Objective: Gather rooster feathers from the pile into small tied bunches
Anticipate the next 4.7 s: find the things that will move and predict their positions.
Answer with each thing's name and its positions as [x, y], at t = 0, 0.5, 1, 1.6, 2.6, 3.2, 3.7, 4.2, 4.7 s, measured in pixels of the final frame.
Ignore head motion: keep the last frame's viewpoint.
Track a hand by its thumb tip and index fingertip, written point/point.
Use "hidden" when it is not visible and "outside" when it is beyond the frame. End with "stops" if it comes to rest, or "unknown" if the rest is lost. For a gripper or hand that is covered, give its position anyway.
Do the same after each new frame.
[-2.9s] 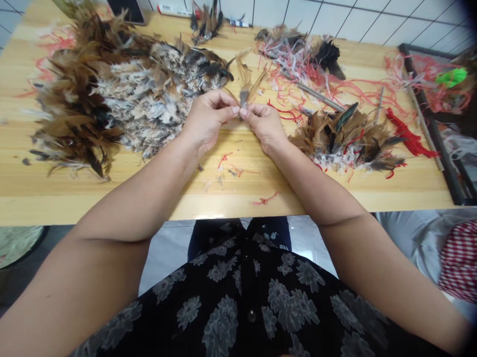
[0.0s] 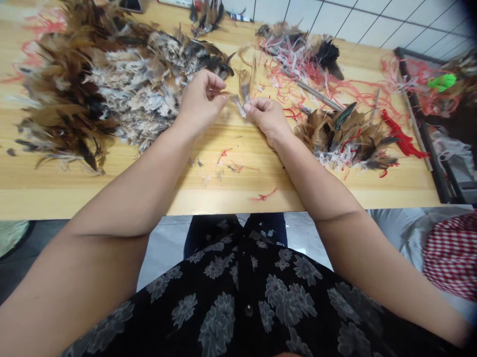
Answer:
small bunch of brown feathers: [246, 89] [249, 88] [245, 92] [245, 90] [239, 95] [226, 91] [230, 95] [236, 89] [244, 83]
right hand: [230, 100]/[245, 112] [231, 100]/[248, 112] [232, 106]/[245, 114] [230, 110]/[242, 116] [231, 111]/[236, 117] [232, 117]/[230, 116] [224, 112]/[237, 122] [225, 108]/[240, 118] [231, 96]/[244, 112]

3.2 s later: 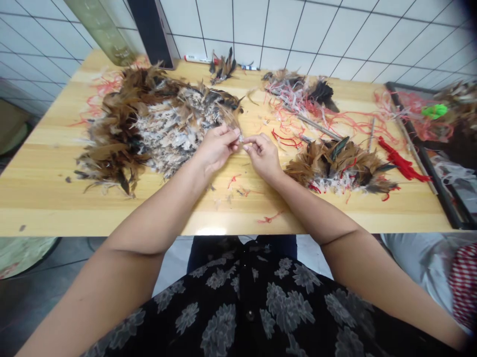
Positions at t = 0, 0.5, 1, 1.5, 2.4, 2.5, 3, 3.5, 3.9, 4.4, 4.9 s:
small bunch of brown feathers: [236, 126] [239, 131] [245, 128] [251, 122] [247, 120] [247, 120] [250, 122] [253, 120] [253, 119] [251, 121] [245, 124]
left hand: [248, 129]/[235, 137] [251, 137]/[238, 141] [263, 136]/[244, 142] [226, 115]/[226, 113] [219, 131]/[223, 126] [216, 126]/[220, 127] [233, 132]/[230, 130] [241, 148]/[242, 138] [237, 135]/[231, 135] [246, 128]/[231, 135] [251, 127]/[232, 135]
right hand: [240, 145]/[238, 144] [234, 144]/[245, 150] [235, 146]/[248, 149] [240, 134]/[251, 143] [242, 133]/[246, 140] [242, 133]/[246, 139] [245, 134]/[247, 140] [244, 132]/[249, 141] [240, 128]/[251, 139] [236, 124]/[248, 141] [229, 129]/[246, 144]

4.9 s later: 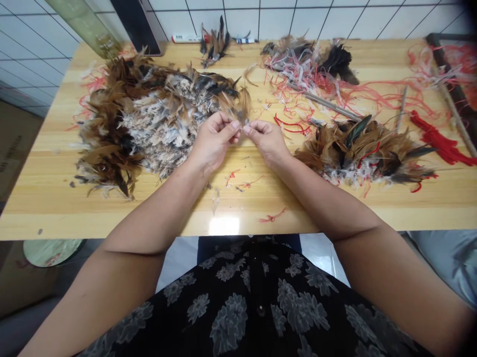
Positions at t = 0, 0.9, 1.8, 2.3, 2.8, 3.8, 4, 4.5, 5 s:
left hand: [250, 114]/[229, 125] [250, 119]/[231, 128] [252, 120]/[232, 130] [254, 126]/[234, 132] [253, 128]/[234, 132] [197, 114]/[185, 119] [222, 105]/[199, 117] [243, 117]/[224, 122] [213, 102]/[197, 102]
right hand: [223, 119]/[245, 134] [227, 120]/[245, 134] [225, 127]/[247, 138] [231, 135]/[242, 142] [223, 135]/[240, 142] [225, 123]/[243, 139] [226, 122]/[242, 139] [221, 127]/[238, 138] [227, 124]/[242, 136]

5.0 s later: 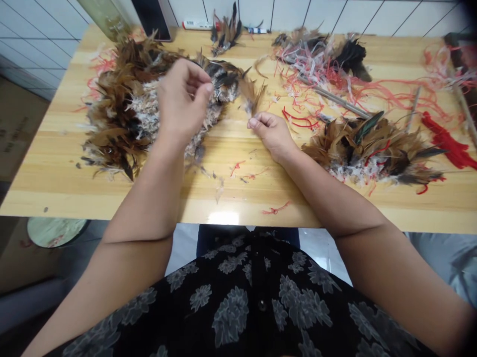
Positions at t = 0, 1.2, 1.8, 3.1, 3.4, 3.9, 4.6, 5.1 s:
small bunch of brown feathers: [250, 100] [253, 101] [251, 101] [247, 105] [244, 104] [228, 95] [233, 99] [234, 98]
left hand: [222, 91]/[207, 90] [212, 122]/[204, 115] [257, 110]/[236, 110] [254, 120]/[242, 124] [261, 123]/[240, 124] [241, 100]/[228, 111] [247, 106]/[234, 116] [248, 105]/[232, 116]
right hand: [235, 114]/[249, 129] [236, 114]/[249, 129] [233, 110]/[248, 127] [228, 122]/[250, 135] [230, 125]/[249, 135] [229, 124]/[238, 130] [230, 120]/[238, 129] [228, 118]/[242, 129]

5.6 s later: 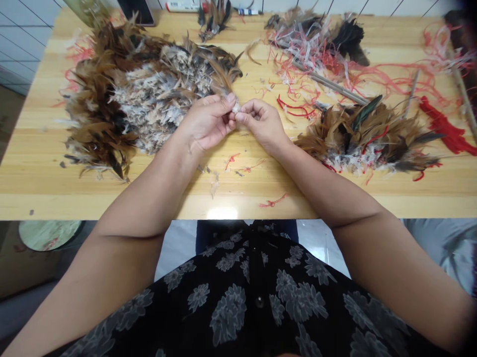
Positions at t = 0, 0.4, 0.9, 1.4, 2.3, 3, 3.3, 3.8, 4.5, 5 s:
small bunch of brown feathers: [226, 85] [222, 84] [231, 88] [254, 73] [252, 76] [244, 84] [243, 86] [243, 86] [249, 81] [250, 80]
left hand: [245, 88]/[226, 100] [242, 92]/[220, 103] [252, 108]/[230, 111] [205, 84]/[209, 87] [230, 115]/[227, 118] [241, 106]/[230, 106] [246, 107]/[230, 105] [250, 100]/[230, 105] [229, 124]/[214, 120] [234, 100]/[223, 104]
right hand: [219, 109]/[239, 118] [218, 105]/[237, 118] [222, 113]/[238, 120] [238, 93]/[252, 111] [238, 86]/[250, 112] [234, 93]/[245, 115] [231, 93]/[244, 116] [225, 102]/[246, 117] [234, 95]/[246, 114] [233, 90]/[247, 113]

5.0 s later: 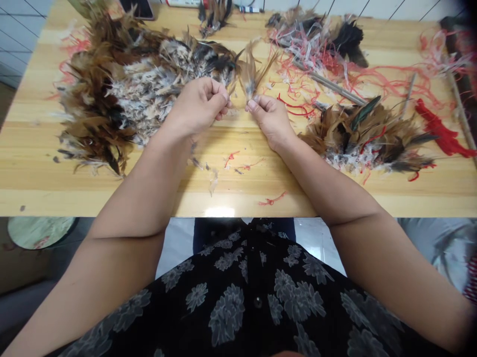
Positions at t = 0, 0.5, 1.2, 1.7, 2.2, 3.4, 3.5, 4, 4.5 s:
small bunch of brown feathers: [250, 77] [242, 84] [244, 87] [244, 86] [233, 90] [234, 86] [236, 86] [230, 88] [231, 89]
left hand: [234, 97]/[223, 101] [251, 105]/[234, 107] [246, 105]/[234, 108] [252, 110]/[229, 104] [246, 118]/[228, 107] [251, 111]/[231, 106] [252, 110]/[230, 106] [253, 102]/[232, 107] [253, 110]/[230, 108]
right hand: [233, 87]/[247, 111] [227, 105]/[243, 117] [229, 105]/[243, 118] [225, 100]/[243, 118] [222, 107]/[244, 120] [219, 105]/[244, 117] [219, 101]/[245, 116] [217, 107]/[236, 123] [216, 110]/[240, 124]

